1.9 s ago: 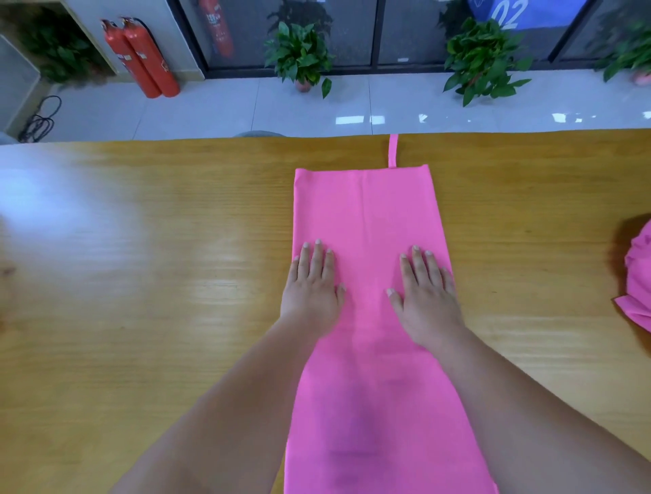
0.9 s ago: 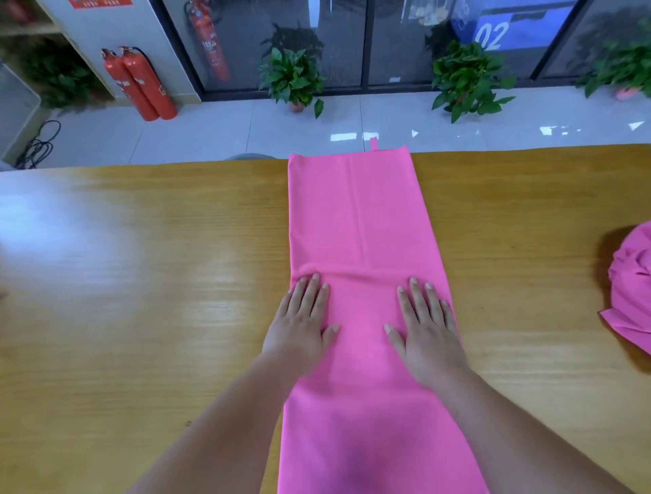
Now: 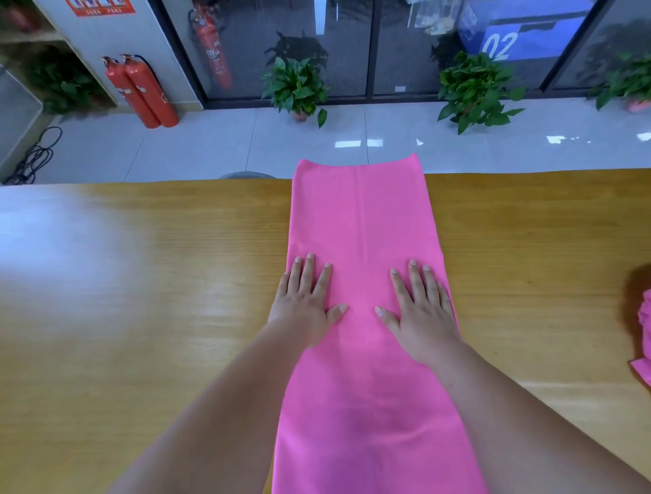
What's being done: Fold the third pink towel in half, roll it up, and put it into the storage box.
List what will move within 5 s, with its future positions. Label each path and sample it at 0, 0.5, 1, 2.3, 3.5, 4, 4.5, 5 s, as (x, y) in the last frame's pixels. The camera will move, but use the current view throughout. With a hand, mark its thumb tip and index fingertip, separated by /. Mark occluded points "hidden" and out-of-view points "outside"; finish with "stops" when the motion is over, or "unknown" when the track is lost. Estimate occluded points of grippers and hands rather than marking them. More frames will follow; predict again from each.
pink towel with hanging loop: (366, 321) (375, 347) stops
left hand: (342, 299)/(322, 261) (341, 361)/(329, 317) (344, 474)/(339, 416) outside outside/(215, 491) (185, 460)/(205, 396) (268, 364)/(282, 317) (294, 309)/(291, 280)
right hand: (381, 305)/(400, 269) (383, 362)/(406, 321) (370, 471)/(391, 414) outside outside outside/(261, 478) (258, 442)/(282, 400) (272, 424)/(289, 383)

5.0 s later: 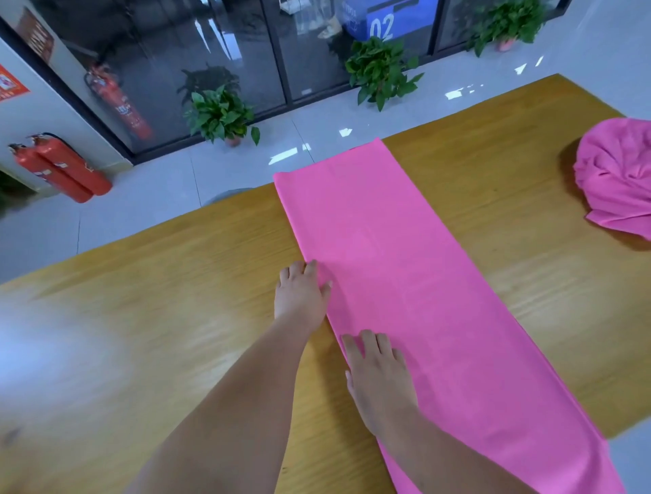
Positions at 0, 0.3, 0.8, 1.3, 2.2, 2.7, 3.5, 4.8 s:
pink towel with hanging loop: (399, 290) (399, 299) (394, 309) (369, 320) (398, 302) (405, 302) (412, 312) (434, 332)
left hand: (327, 281)/(312, 260) (319, 277)/(311, 256) (304, 285)/(302, 267) (278, 301)/(278, 281) (393, 239)/(372, 219) (410, 299)/(397, 271) (422, 445)/(409, 392) outside
right hand: (351, 378)/(350, 340) (367, 386)/(344, 342) (358, 393)/(339, 347) (317, 409)/(312, 376) (461, 325)/(438, 296) (486, 341)/(459, 313) (502, 464)/(470, 414) (571, 489)/(550, 461)

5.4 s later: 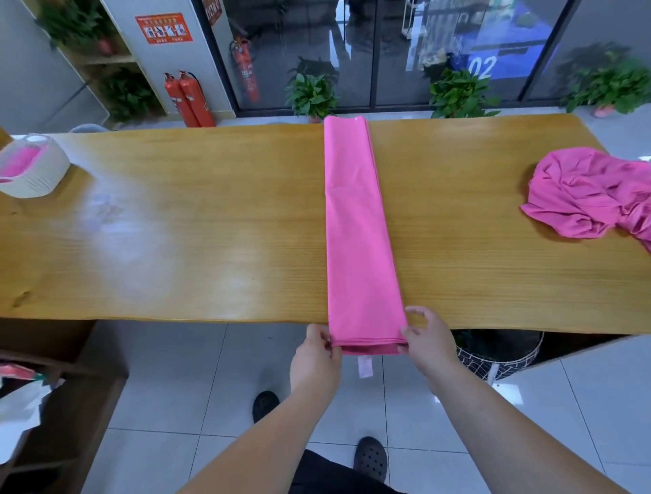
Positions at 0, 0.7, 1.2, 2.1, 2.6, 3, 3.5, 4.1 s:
pink towel with hanging loop: (357, 221) (357, 223) (358, 222) (358, 222) (354, 212) (358, 231) (357, 232) (354, 242)
left hand: (332, 344)/(330, 341) (330, 339)/(330, 336) (337, 332)/(334, 336) (327, 303)/(333, 304) (312, 255)/(298, 254) (308, 375)/(312, 365) (332, 339)/(343, 302) (325, 312)/(336, 298)
right hand: (405, 329)/(403, 309) (406, 350)/(403, 343) (412, 328)/(402, 335) (393, 313)/(403, 305) (404, 247)/(406, 237) (423, 388)/(407, 386) (390, 334)/(383, 307) (365, 304)/(376, 301)

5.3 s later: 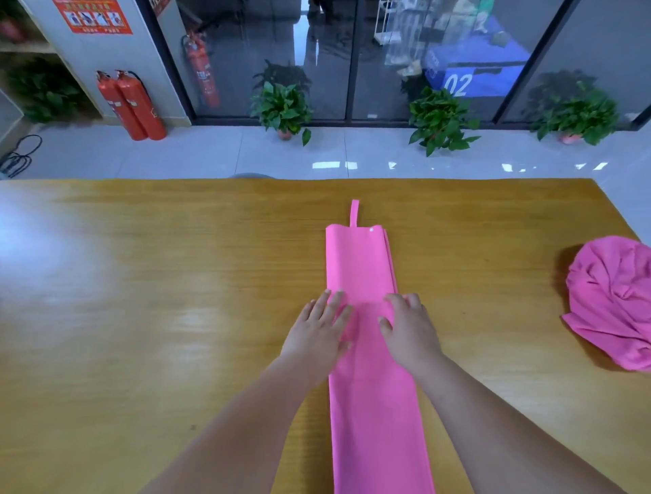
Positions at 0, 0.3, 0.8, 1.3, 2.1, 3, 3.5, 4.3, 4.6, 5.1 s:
pink towel with hanging loop: (371, 372) (369, 357) (367, 344) (367, 329) (369, 332) (371, 315) (368, 293) (365, 274) (365, 265) (361, 276)
left hand: (350, 336)/(348, 301) (348, 305)/(344, 269) (350, 300)/(344, 264) (344, 293)/(324, 253) (350, 296)/(330, 253) (336, 285)/(329, 257) (333, 285)/(329, 259) (336, 285)/(329, 257) (338, 287)/(335, 261) (343, 294)/(334, 263)
right hand: (383, 318)/(386, 298) (380, 268)/(380, 254) (391, 254)/(380, 247) (334, 280)/(332, 255) (344, 260)/(343, 236) (351, 267)/(353, 241) (347, 278)/(350, 252) (344, 271)/(351, 246) (354, 280)/(366, 254) (376, 311)/(391, 282)

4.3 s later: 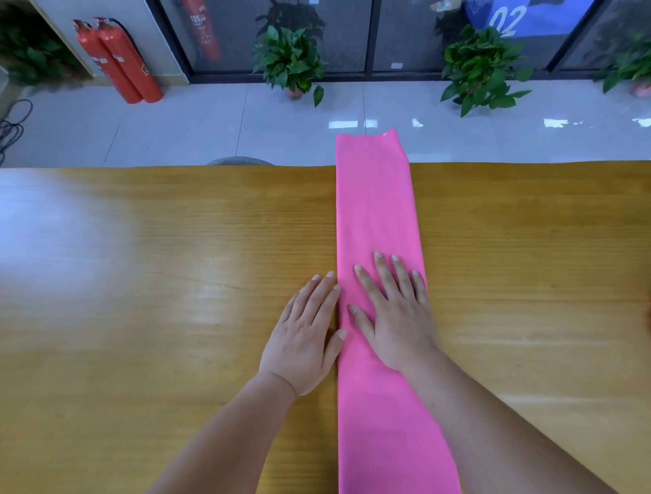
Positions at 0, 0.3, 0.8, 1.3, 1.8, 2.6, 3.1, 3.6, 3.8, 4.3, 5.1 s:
pink towel with hanging loop: (382, 295) (383, 284) (378, 296) (376, 298) (376, 298) (375, 313) (378, 320) (379, 313) (376, 311) (377, 315) (377, 325)
left hand: (343, 326)/(334, 285) (346, 328)/(343, 289) (352, 336)/(342, 290) (389, 474)/(377, 404) outside outside outside outside outside outside outside
right hand: (355, 304)/(365, 266) (368, 318)/(386, 279) (397, 362)/(419, 319) (399, 464)/(418, 403) outside outside outside outside outside outside outside

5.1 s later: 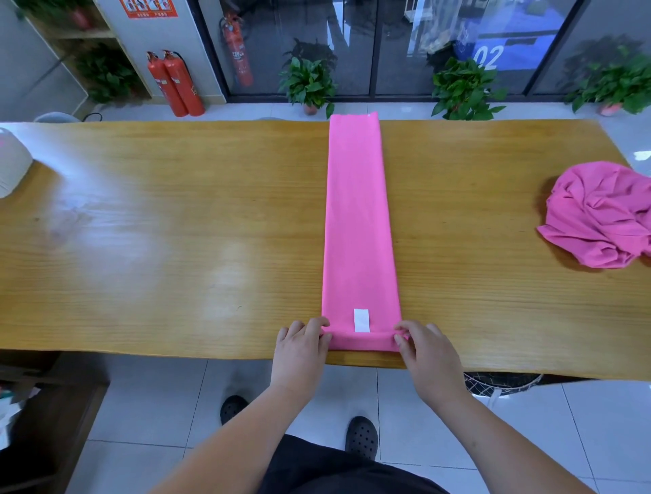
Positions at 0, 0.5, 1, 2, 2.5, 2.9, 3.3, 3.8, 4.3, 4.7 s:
pink towel with hanging loop: (357, 214) (358, 218) (357, 219) (357, 234) (358, 232) (358, 240) (358, 240) (357, 239) (361, 248) (360, 246)
left hand: (325, 332)/(326, 326) (308, 345)/(321, 331) (329, 354)/(333, 333) (311, 347)/(331, 337) (329, 347)/(332, 328) (329, 331)/(327, 329) (311, 347)/(331, 331) (326, 329)/(326, 316) (327, 319)/(326, 308) (332, 338)/(336, 317)
right hand: (401, 333)/(397, 328) (401, 333)/(403, 326) (396, 347)/(392, 331) (415, 348)/(396, 333) (400, 345)/(395, 328) (400, 328)/(397, 321) (413, 340)/(397, 325) (399, 331)/(397, 318) (400, 327)/(402, 315) (396, 340)/(391, 314)

